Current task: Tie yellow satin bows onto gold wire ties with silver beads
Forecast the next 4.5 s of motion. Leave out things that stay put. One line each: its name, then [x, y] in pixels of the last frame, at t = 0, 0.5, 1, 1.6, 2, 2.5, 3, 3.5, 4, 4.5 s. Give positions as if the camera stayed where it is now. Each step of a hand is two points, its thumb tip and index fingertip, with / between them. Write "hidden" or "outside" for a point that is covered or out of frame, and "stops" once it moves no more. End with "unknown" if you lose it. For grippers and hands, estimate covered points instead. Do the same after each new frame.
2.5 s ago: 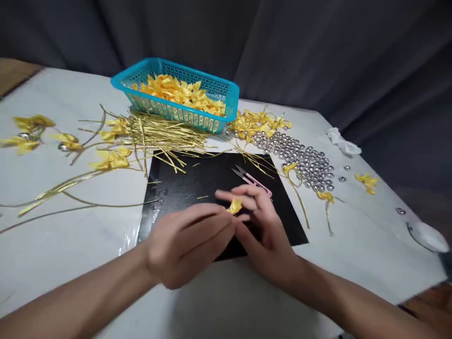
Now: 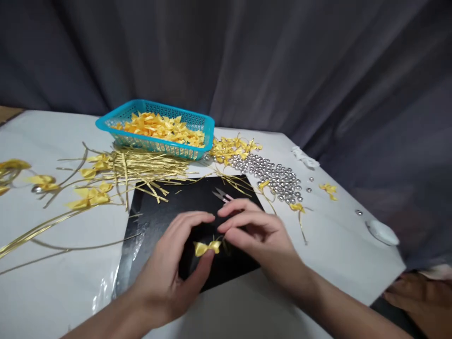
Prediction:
yellow satin bow: [208, 248] [210, 252] [208, 252] [207, 252] [208, 251] [206, 250] [206, 249] [206, 251] [201, 236] [204, 230]
silver bead: hidden hidden hidden hidden [224, 205] [216, 213] [208, 223] [233, 220] [294, 204] [278, 203]
needle with yellow thread: [220, 236] [209, 238] [214, 228] [212, 228] [213, 225] [207, 225] [209, 232] [222, 223] [252, 217] [245, 219]
left hand: [206, 243]/[214, 227] [218, 232]/[213, 246] [214, 230]/[212, 244] [213, 231]/[211, 246] [213, 232]/[208, 248] [209, 226]/[196, 244] [210, 225]/[200, 244] [210, 227]/[210, 239] [209, 229]/[212, 239] [211, 233]/[212, 228]
right hand: [225, 225]/[221, 230] [211, 229]/[211, 233] [273, 176]/[270, 172] [271, 173]/[269, 170] [225, 197]/[219, 203] [219, 206]/[212, 209] [211, 221]/[206, 218] [235, 214]/[238, 215] [349, 175]/[355, 178] [320, 173]/[320, 178]

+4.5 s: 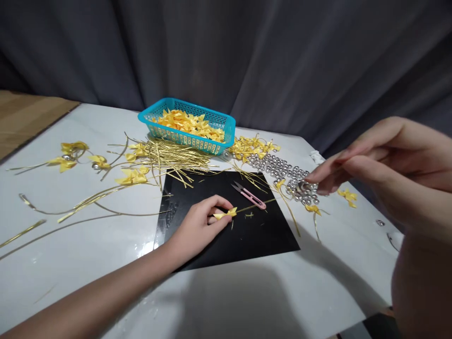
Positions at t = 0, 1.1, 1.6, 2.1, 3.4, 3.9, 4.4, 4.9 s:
yellow satin bow: [227, 214] [235, 216] [235, 216] [234, 214] [224, 200] [212, 195] [213, 206] [212, 220]
silver bead: [304, 187] [239, 222] [239, 222] [233, 221] [225, 207] [220, 213] [213, 220] [218, 232]
needle with yellow thread: [272, 200] [286, 203] hidden hidden [269, 197] [244, 212] [226, 223] [221, 242]
left hand: [234, 216]/[234, 213] [234, 222]/[235, 220] [232, 222]/[233, 219] [234, 217]/[228, 216] [224, 198]/[220, 202] [213, 200]/[210, 201] [213, 206]/[208, 205] [212, 217]/[209, 216]
right hand: [344, 162]/[344, 166] [339, 169]/[336, 159] unknown

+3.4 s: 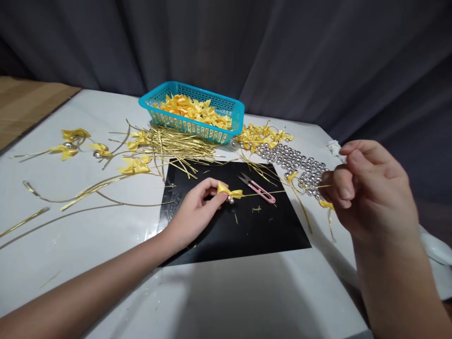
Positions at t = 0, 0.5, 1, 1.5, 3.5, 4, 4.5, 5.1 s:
yellow satin bow: [230, 192] [217, 187] [217, 199] [216, 214] [237, 227] [242, 226] [235, 227] [233, 228]
silver bead: [231, 201] [225, 207] [217, 214] [222, 228] [242, 233] [251, 233] [240, 226] [235, 228]
needle with yellow thread: [282, 191] [253, 207] [232, 218] [226, 238] hidden hidden [273, 233] [241, 226]
left hand: [229, 190]/[225, 194] [218, 193]/[214, 193] [217, 199]/[212, 198] [216, 211]/[213, 210] [239, 224]/[240, 219] [241, 232]/[245, 225] [237, 239]/[243, 221] [236, 241]/[244, 225]
right hand: [345, 150]/[345, 152] [303, 182]/[297, 187] [241, 242]/[225, 245] [238, 229]/[229, 234] unknown

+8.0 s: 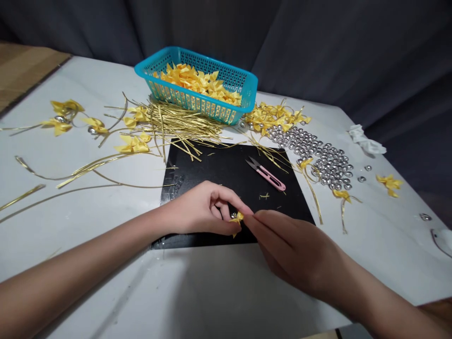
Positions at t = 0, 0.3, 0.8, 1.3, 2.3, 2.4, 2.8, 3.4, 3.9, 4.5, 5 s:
yellow satin bow: [237, 219] [236, 218] [238, 211] [237, 211] [252, 209] [252, 211] [254, 213] [254, 212] [244, 210] [247, 208] [245, 204]
silver bead: [234, 216] [233, 214] hidden hidden hidden hidden hidden hidden hidden hidden [242, 211]
needle with yellow thread: [245, 217] [244, 216] [242, 215] [243, 211] [245, 202] [244, 203] [243, 202] [242, 202] [258, 202] [283, 202] [302, 206]
left hand: [241, 229]/[251, 218] [235, 229]/[251, 218] [239, 220]/[255, 208] [240, 213]/[254, 207] [241, 209]/[244, 214] [241, 212]/[243, 217] [241, 212]/[242, 215] [237, 212]/[242, 219] [238, 215]/[241, 220] [237, 210]/[235, 221] [234, 206]/[233, 217]
right hand: [262, 231]/[254, 241] [257, 231]/[247, 236] [252, 224]/[250, 237] [248, 222]/[243, 222] [249, 221]/[254, 231] [249, 221]/[255, 231] [250, 218]/[266, 209] [253, 212]/[248, 210] [252, 205]/[248, 210] [306, 178]/[305, 188] unknown

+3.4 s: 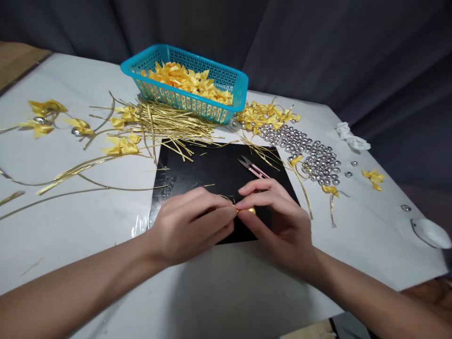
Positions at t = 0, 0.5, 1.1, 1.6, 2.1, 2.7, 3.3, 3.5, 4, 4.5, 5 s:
yellow satin bow: [244, 211] [235, 209] [238, 207] [237, 203] [232, 205] [226, 187] [228, 192] [229, 191] [229, 195] [228, 187] [232, 195]
silver bead: hidden hidden hidden [234, 210] [233, 213] [231, 193] [234, 198] [232, 200] [232, 204] [229, 196] [233, 201]
needle with yellow thread: [232, 201] [247, 200] [271, 200] [289, 203] [306, 205] [244, 214] [236, 215] [235, 215] [263, 208] [271, 194] [246, 221]
left hand: [228, 211]/[233, 218] [229, 214]/[232, 219] [228, 209]/[227, 220] [226, 205]/[225, 216] [222, 208]/[224, 213] [228, 197]/[220, 197] [232, 201]/[238, 184] [230, 200]/[234, 185] [228, 207]/[229, 191] [231, 196]/[227, 187] [229, 192]/[234, 193]
right hand: [243, 211]/[238, 209] [242, 204]/[238, 209] [292, 175]/[291, 185] unknown

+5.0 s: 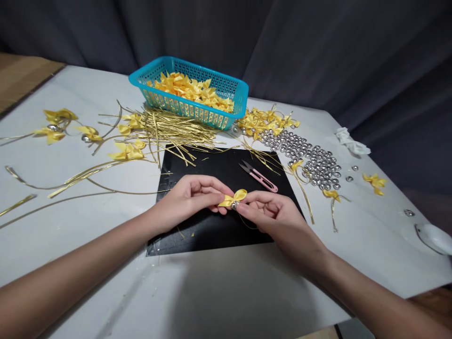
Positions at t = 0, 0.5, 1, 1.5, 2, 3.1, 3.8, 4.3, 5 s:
yellow satin bow: [233, 199] [233, 199] [228, 196] [236, 212] [233, 192] [238, 204] [234, 206] [228, 207] [212, 199]
needle with yellow thread: [247, 224] [247, 227] [237, 207] [250, 201] [264, 195] hidden [256, 207] [240, 190] [220, 177]
left hand: [230, 196]/[235, 197] [230, 197]/[231, 192] [226, 199]/[229, 198] [236, 201]/[243, 206] [237, 199]/[237, 187] [236, 209]/[236, 208] [236, 214]/[238, 209] [231, 208]/[229, 211] [207, 192]/[213, 188]
right hand: [235, 205]/[235, 207] [234, 203]/[235, 213] [232, 217]/[234, 185] [233, 214]/[235, 207] [282, 201]/[276, 196] [233, 215]/[244, 215] [265, 211]/[272, 220] [250, 182]/[250, 186] [179, 132]/[182, 125]

